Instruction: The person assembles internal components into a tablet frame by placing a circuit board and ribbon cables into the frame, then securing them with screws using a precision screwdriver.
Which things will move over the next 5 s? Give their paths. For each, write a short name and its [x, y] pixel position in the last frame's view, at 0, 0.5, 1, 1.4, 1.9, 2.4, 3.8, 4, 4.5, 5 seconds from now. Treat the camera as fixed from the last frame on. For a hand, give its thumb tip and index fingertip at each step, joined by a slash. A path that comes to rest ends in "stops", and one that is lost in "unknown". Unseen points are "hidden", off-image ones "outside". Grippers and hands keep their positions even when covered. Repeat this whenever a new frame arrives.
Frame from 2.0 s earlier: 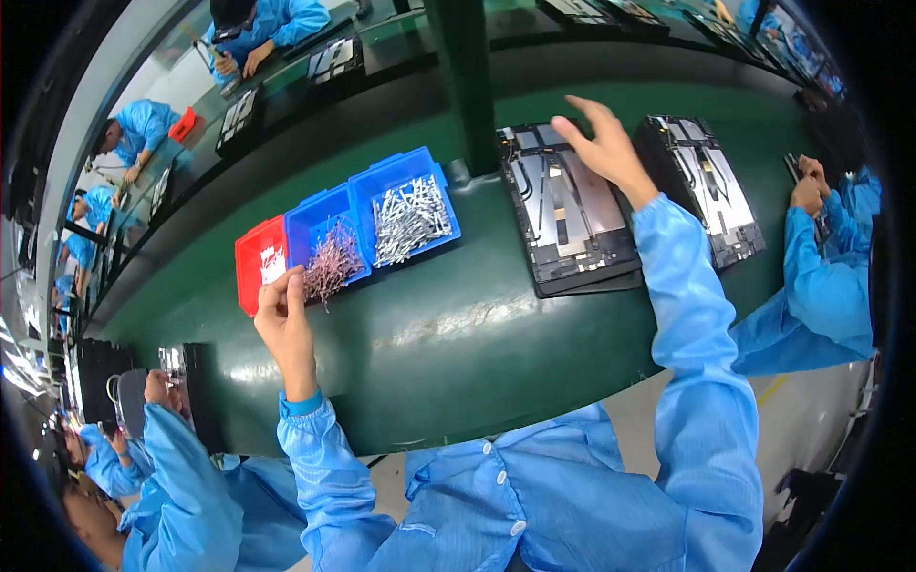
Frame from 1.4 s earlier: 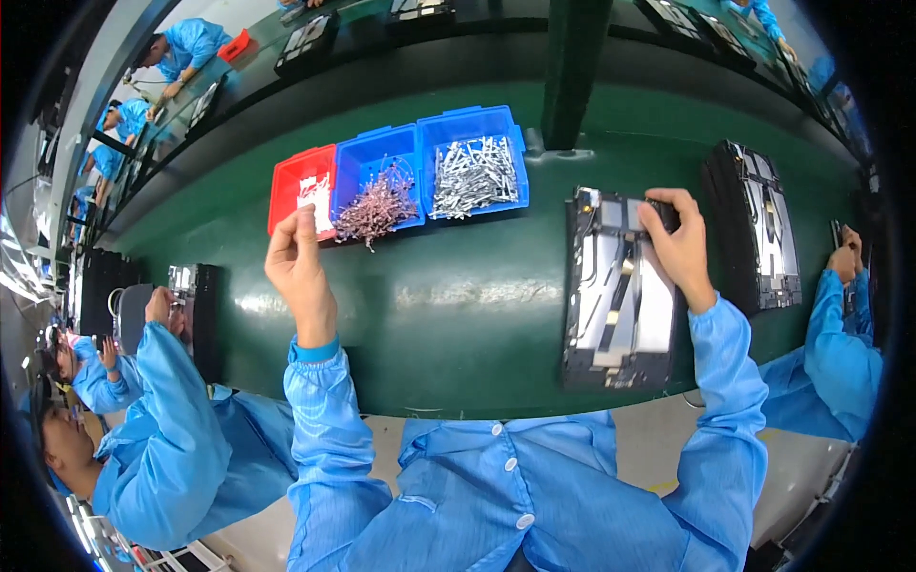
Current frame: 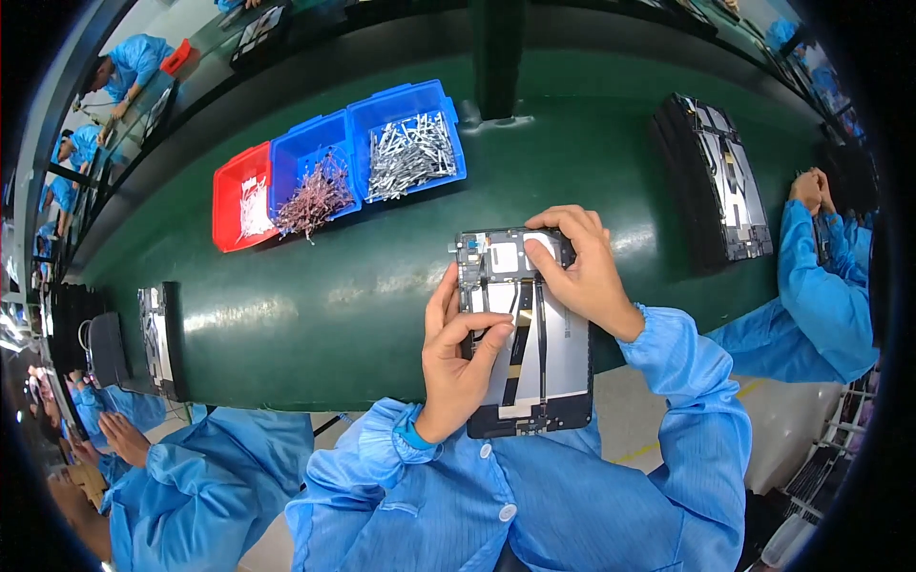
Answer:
tiny pink button piece: [512, 323] [464, 308] [474, 293] [466, 293] [463, 293] [463, 293] hidden hidden hidden hidden
left hand: [505, 327]/[505, 315] [460, 314]/[457, 302] [457, 305]/[448, 274] [454, 300]/[451, 290] [455, 295]/[450, 296] [455, 294]/[450, 299] [473, 288]/[458, 284] [459, 273]/[446, 273] [433, 241]/[429, 242] [430, 240]/[438, 241]
right hand: [534, 248]/[535, 228] [477, 331]/[470, 306] [486, 305]/[486, 293] [487, 302]/[487, 294] [483, 304]/[487, 297] [481, 303]/[485, 297] [490, 217]/[495, 212] [430, 183]/[428, 173] [431, 162]/[434, 155] [442, 223]/[441, 216]

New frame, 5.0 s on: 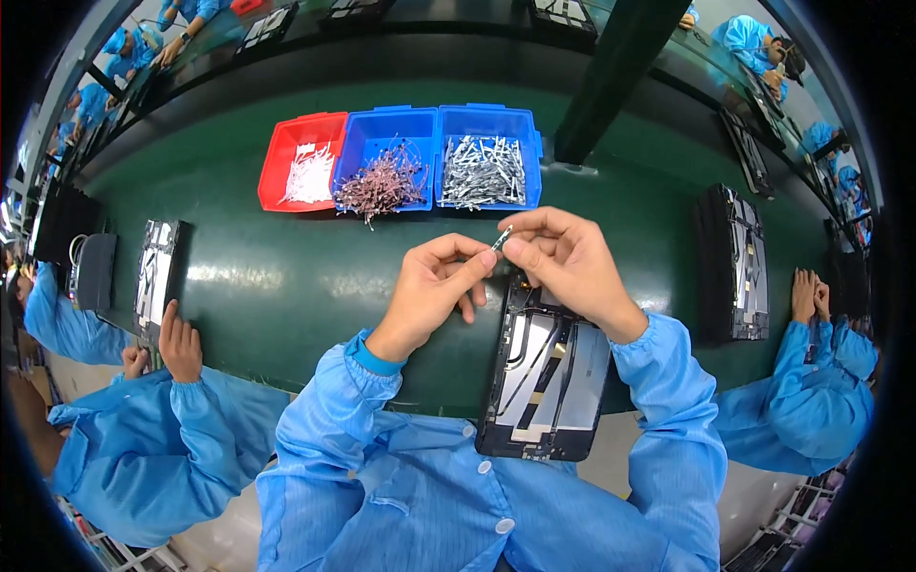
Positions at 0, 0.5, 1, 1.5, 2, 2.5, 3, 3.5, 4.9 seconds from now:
open black tablet frame: [547, 366] [547, 366] [547, 366] [549, 364] [593, 280] [572, 205] [569, 209] [571, 213] [583, 228]
small silver button strip: [502, 239] [501, 264] [550, 291] [592, 315] [689, 294] [648, 272] [642, 286] [637, 290] hidden
left hand: [490, 258]/[494, 261] [493, 261]/[494, 255] [289, 183]/[295, 183] [506, 391]/[489, 330] [596, 311]/[594, 304] [576, 276]/[581, 242] [570, 285]/[576, 242] [572, 281]/[577, 232] [594, 293]/[593, 268]
right hand: [511, 247]/[506, 238] [510, 274]/[512, 268] [587, 276]/[591, 273] [594, 318]/[598, 317] [693, 299]/[694, 297] [655, 278]/[655, 275] [646, 291]/[649, 290] [646, 292]/[646, 297] [703, 280]/[705, 239]

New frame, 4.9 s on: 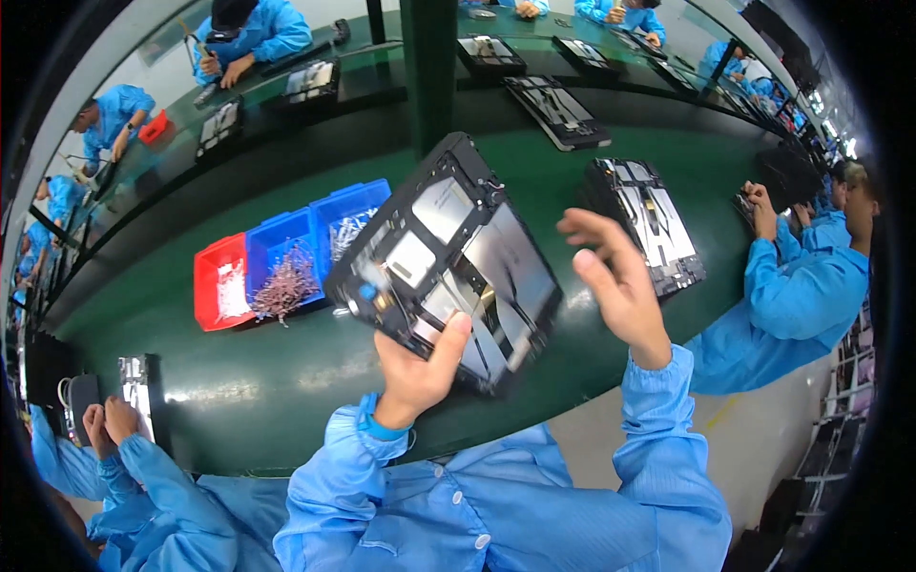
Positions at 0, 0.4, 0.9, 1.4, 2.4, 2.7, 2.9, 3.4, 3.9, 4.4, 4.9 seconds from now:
open black tablet frame: [447, 265] [652, 223] [669, 213] [643, 216] stops
open black tablet frame with foam backing: [558, 112] [558, 112] [558, 112] [558, 112] [505, 137] [503, 176] [504, 210] [497, 295] [496, 319] [480, 377] [492, 375]
tiny pink button piece: hidden hidden hidden hidden hidden hidden [269, 309] [253, 301] [354, 345] [474, 385] [445, 354]
left hand: [463, 319]/[456, 298] [502, 346]/[484, 314] [485, 342]/[471, 322] [480, 345]/[475, 327] [279, 319]/[267, 306] [278, 315]/[271, 310] [271, 311]/[268, 311] [248, 309]/[247, 300] [315, 345]/[315, 335] [469, 393]/[468, 386] [439, 365]/[440, 355]
right hand: [572, 263]/[567, 222] [692, 220]/[679, 210] [700, 201]/[688, 200] [622, 199]/[616, 179] [506, 168]/[493, 170] [523, 226]/[509, 231] [533, 277]/[519, 282] [500, 423]/[476, 422] [512, 244]/[516, 230] [496, 309]/[499, 289] [464, 383]/[460, 346]

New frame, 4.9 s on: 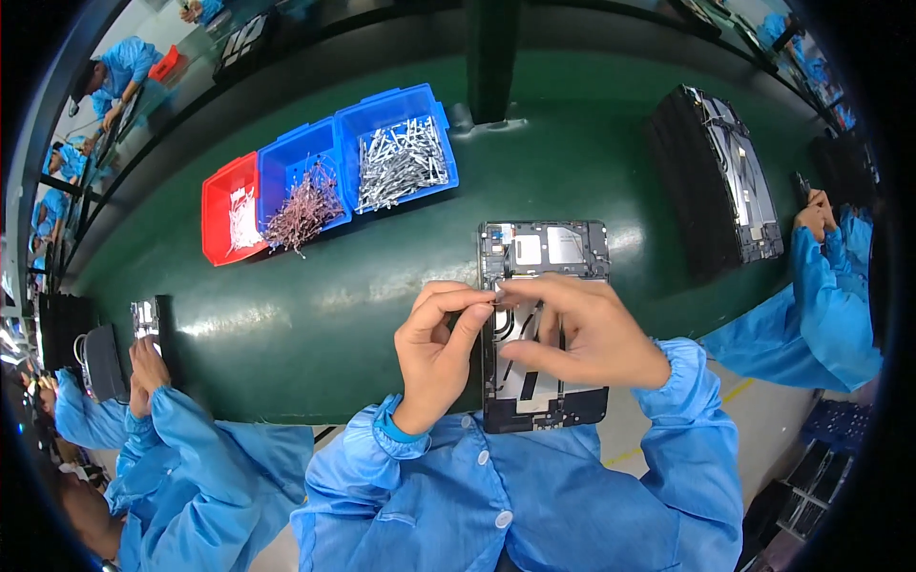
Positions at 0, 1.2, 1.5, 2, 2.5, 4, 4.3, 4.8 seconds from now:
tiny pink button piece: [497, 299] [485, 280] [483, 282] [481, 281] [480, 281] hidden hidden hidden
left hand: [487, 309]/[489, 298] [474, 283]/[469, 281] [472, 284]/[468, 285] [474, 286]/[465, 287] [472, 287]/[464, 286] [491, 284]/[476, 270] [484, 269]/[473, 264] [440, 224]/[458, 232]
right hand: [517, 337]/[516, 291] [504, 290]/[505, 282] [502, 290]/[503, 282] [504, 291]/[511, 287] [503, 290]/[510, 286] [515, 221]/[518, 218] [433, 179]/[430, 167] [482, 246]/[470, 236]

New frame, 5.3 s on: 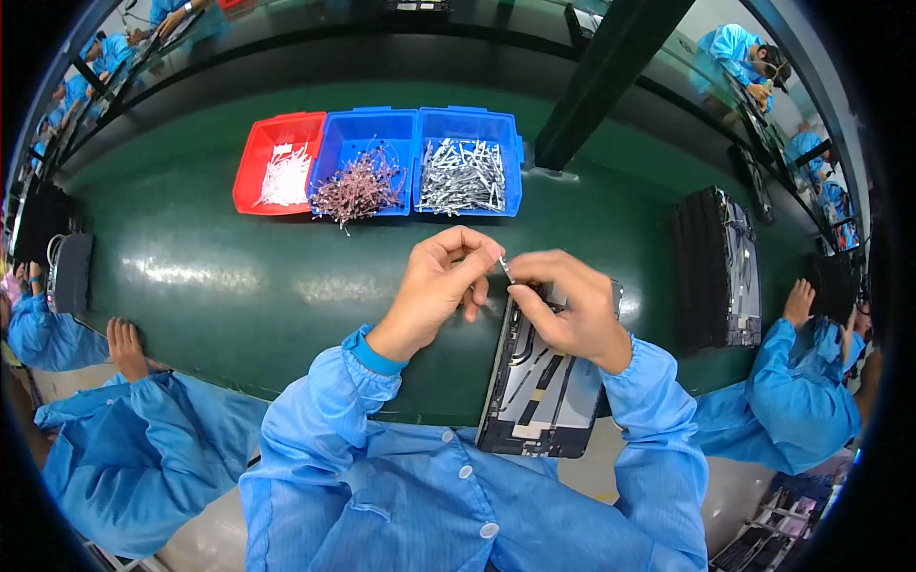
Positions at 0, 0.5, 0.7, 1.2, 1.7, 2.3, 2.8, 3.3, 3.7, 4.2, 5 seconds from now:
open black tablet frame: [739, 266] [739, 266] [739, 266] [736, 269] [703, 130] [739, 132] stops
stack of black tablet frames: [704, 270] [704, 270] [704, 270] [702, 277] [685, 153] [716, 159] stops
open black tablet frame with foam backing: [547, 369] [547, 369] [547, 369] [547, 369] [547, 369] [560, 360] [583, 306] [576, 223] [572, 222] [571, 226] [560, 227]
small silver button strip: [507, 269] [505, 266] [538, 282] [728, 363] [707, 214] [650, 288] [702, 274] [644, 309] [637, 307] stops
left hand: [494, 250]/[499, 255] [490, 250]/[497, 259] [476, 247]/[480, 254] [251, 179]/[244, 174] [472, 363]/[469, 324] [523, 357]/[502, 312] [577, 342]/[577, 330] [564, 299]/[574, 261] [564, 299]/[575, 260] [563, 299]/[572, 252] [555, 296]/[567, 281]
right hand: [516, 291]/[518, 276] [518, 279]/[520, 272] [558, 280]/[561, 279] [732, 365]/[725, 354] [710, 215]/[699, 209] [651, 285]/[642, 277] [705, 274]/[700, 276] [653, 310]/[653, 302] [646, 305]/[642, 298] [642, 312]/[642, 307] [643, 302]/[636, 300]

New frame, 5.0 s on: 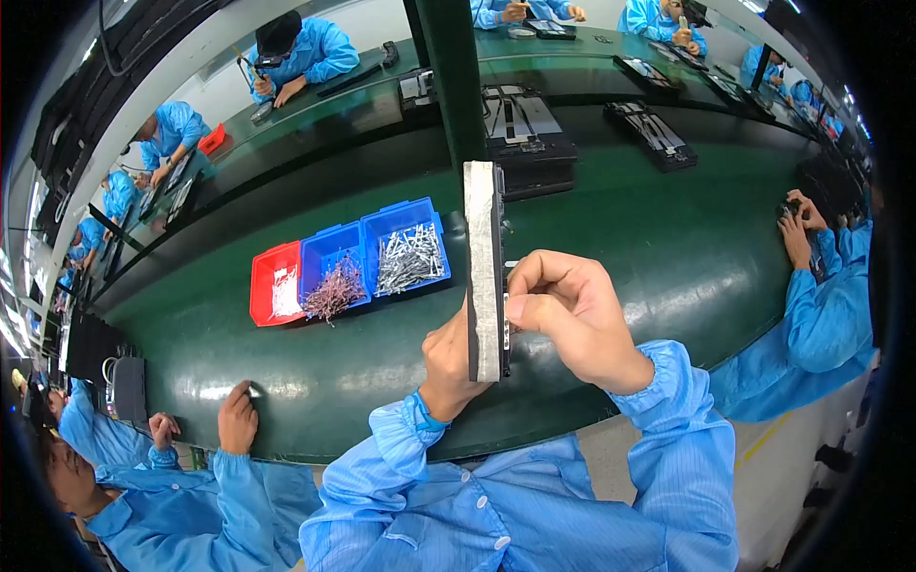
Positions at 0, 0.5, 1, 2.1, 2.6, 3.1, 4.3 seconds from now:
open black tablet frame with foam backing: [487, 272] [490, 279] [483, 267] [455, 268] [627, 296] [659, 294] [659, 294]
open black tablet frame: [651, 134] [651, 134] [651, 134] [651, 134] [651, 134] [651, 134] [571, 203]
left hand: [501, 329]/[497, 313] [508, 338]/[494, 296] [504, 330]/[496, 298] [490, 324]/[480, 325] [534, 358]/[518, 323] [494, 353]/[491, 340] [349, 315]/[342, 310]
right hand: [512, 307]/[509, 307] [514, 314]/[519, 296] [510, 314]/[506, 273] [592, 277]/[600, 239] [674, 299]/[665, 280] [682, 224]/[683, 211] [652, 196]/[659, 215]

